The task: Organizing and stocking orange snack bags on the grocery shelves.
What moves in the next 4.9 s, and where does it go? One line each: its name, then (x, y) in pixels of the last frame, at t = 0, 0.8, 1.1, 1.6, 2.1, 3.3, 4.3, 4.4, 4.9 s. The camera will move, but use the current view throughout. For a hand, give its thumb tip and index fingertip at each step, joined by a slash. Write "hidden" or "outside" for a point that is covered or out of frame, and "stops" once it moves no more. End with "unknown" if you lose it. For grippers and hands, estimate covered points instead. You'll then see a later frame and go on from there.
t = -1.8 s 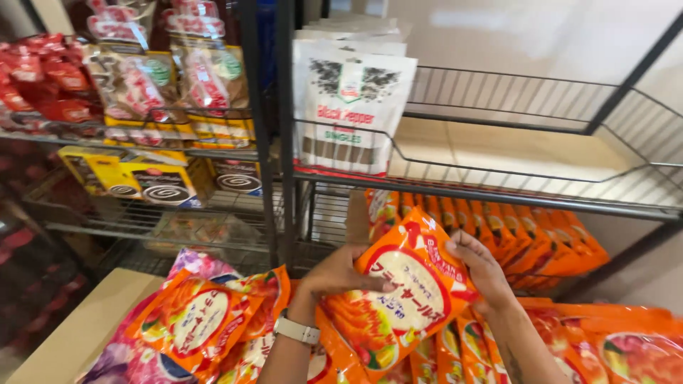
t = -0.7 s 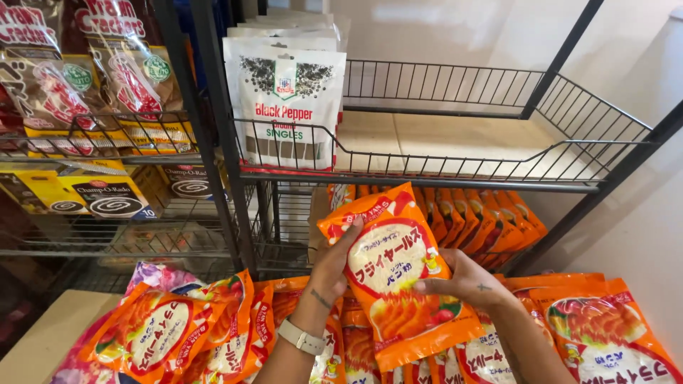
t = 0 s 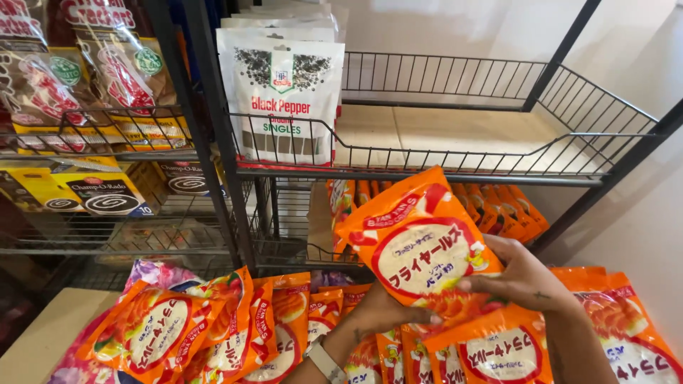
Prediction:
orange bread crumb bag: (429, 261) (418, 280) (427, 292) (426, 266) (480, 269) (408, 267) (382, 276) (369, 269) (337, 202)
left hand: (436, 320)/(429, 261) (373, 271)/(386, 270) (401, 320)/(418, 292) (365, 229)/(397, 230) (360, 212)/(404, 220) (398, 262)/(398, 237) (325, 217)/(341, 221) (309, 214)/(326, 218) (316, 209)/(307, 198)
right hand: (462, 285)/(460, 250) (440, 273)/(437, 255) (459, 268)/(449, 262) (469, 244)/(418, 226) (521, 226)/(435, 237) (469, 245)/(432, 253) (425, 296)/(398, 236) (412, 277)/(391, 223) (346, 184)/(347, 175)

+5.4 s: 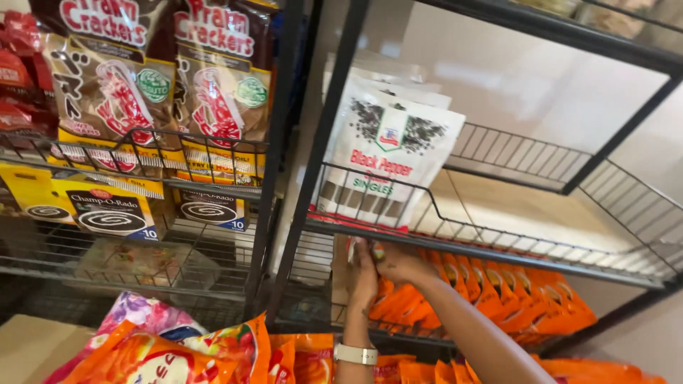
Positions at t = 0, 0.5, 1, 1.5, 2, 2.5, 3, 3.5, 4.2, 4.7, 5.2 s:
orange bread crumb bag: (382, 286) (378, 273) (399, 291) (387, 286) (384, 281) (383, 285) (386, 280) (397, 281) (404, 292) stops
left hand: (357, 239)/(361, 232) (374, 246)/(369, 239) (388, 254)/(385, 240) (360, 270)/(361, 267) (375, 335)/(365, 276) (370, 291)/(370, 262) (371, 278)/(372, 266) (392, 289)/(391, 276) outside outside outside
right hand: (374, 264)/(371, 240) (397, 297)/(386, 274) (418, 312)/(413, 281) (444, 351)/(437, 339) (400, 299)/(391, 280) (394, 292)/(385, 281) (392, 299)/(384, 290) (422, 346)/(419, 334) outside outside outside/(531, 383)

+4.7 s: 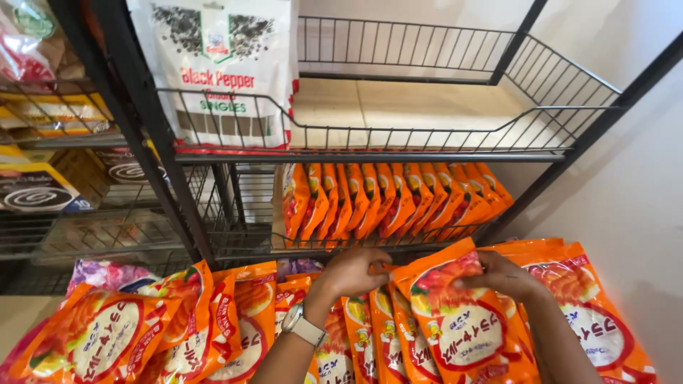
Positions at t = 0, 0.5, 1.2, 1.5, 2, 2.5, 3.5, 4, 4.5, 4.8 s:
orange bread crumb bag: (461, 320) (431, 296) (430, 290) (434, 286) (381, 271) (310, 217) (280, 206) (284, 205) (270, 197) (270, 197)
left hand: (389, 280)/(390, 273) (399, 284)/(396, 271) (379, 281)/(385, 260) (437, 261)/(395, 257) (363, 234)/(365, 248) (267, 193)/(275, 194) (258, 169)/(273, 159) (259, 174)/(271, 167) (266, 189)/(270, 184) (336, 248)/(332, 261)
right hand: (457, 284)/(457, 266) (422, 290)/(417, 253) (465, 240)/(462, 215) (459, 228)/(455, 212) (475, 252)/(441, 227) (357, 211)/(360, 179) (269, 168)/(273, 157) (270, 166)/(278, 158) (316, 203)/(321, 199) (390, 275)/(418, 265)

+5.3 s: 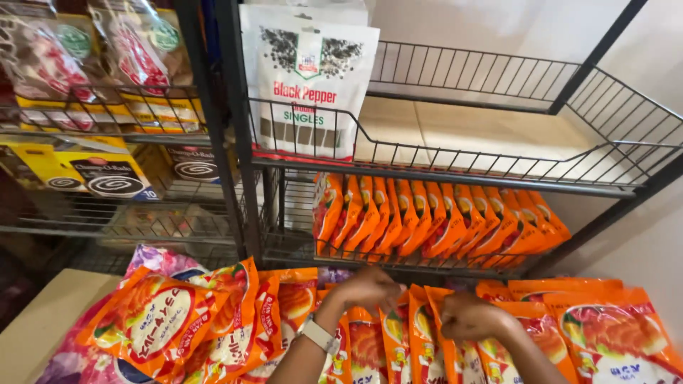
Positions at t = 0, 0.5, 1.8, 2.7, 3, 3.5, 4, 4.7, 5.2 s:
orange bread crumb bag: (457, 341) (447, 310) (437, 275) (413, 284) (422, 292) (442, 264) (434, 283) (452, 260) (440, 271)
left hand: (404, 288)/(396, 301) (404, 319)/(422, 304) (417, 265)/(413, 240) (407, 258)/(403, 238) (423, 256)/(420, 244) (424, 252)/(424, 241) (422, 244)/(405, 243) (412, 237)/(419, 241) (407, 234)/(408, 242)
right hand: (449, 331)/(458, 335) (479, 304)/(477, 307) (456, 248)/(444, 233) (434, 265)/(437, 244) (449, 259)/(445, 244) (448, 259)/(443, 245) (466, 255)/(458, 269) (429, 255)/(472, 224) (486, 238)/(469, 252)

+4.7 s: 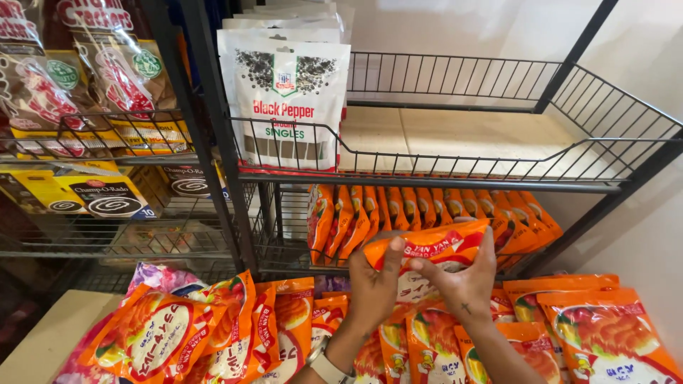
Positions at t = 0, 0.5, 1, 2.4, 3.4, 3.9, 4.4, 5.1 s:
orange bread crumb bag: (427, 261) (420, 273) (402, 288) (369, 251) (301, 211) (308, 216) (298, 220) (298, 220)
left hand: (395, 241)/(404, 245) (392, 239)/(395, 246) (336, 224)/(353, 225) (336, 220)/(326, 198) (284, 188)/(306, 183) (293, 192)/(311, 192) (314, 204)/(319, 199) (408, 282)/(399, 293)
right hand: (414, 258)/(456, 225) (471, 239)/(456, 253) (419, 288)/(414, 267) (411, 245)/(408, 214) (306, 199)/(306, 185) (310, 204)/(309, 193) (374, 254)/(374, 255) (419, 342)/(439, 352)

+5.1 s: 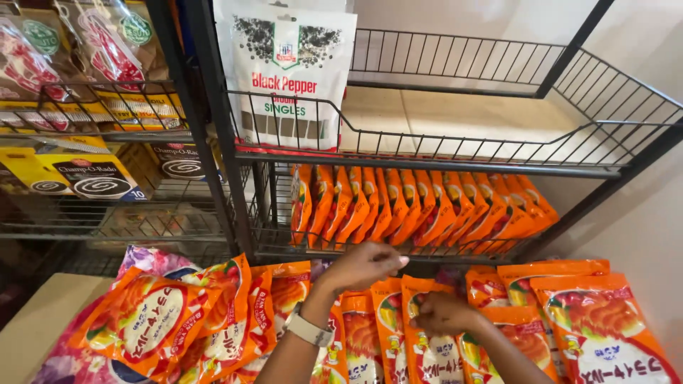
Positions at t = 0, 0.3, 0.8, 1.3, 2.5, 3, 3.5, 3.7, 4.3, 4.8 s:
orange bread crumb bag: (435, 339) (432, 337) (439, 344) (402, 326) (419, 264) (429, 281) (430, 277) (435, 281) (373, 263) (313, 181)
left hand: (405, 263)/(395, 273) (390, 271)/(381, 290) (388, 282)/(384, 300) (397, 311)/(405, 351) (403, 231)/(400, 226) (426, 258)/(415, 233) (436, 248)/(426, 241) (418, 274)/(415, 258) (337, 224)/(346, 224) (278, 187)/(264, 170)
right hand: (412, 322)/(431, 332) (414, 320)/(431, 325) (424, 321)/(429, 321) (448, 377)/(435, 369) (453, 256)/(450, 251) (467, 251)/(462, 243) (480, 244)/(471, 235) (523, 219)/(501, 225) (397, 260)/(396, 230) (333, 156)/(341, 146)

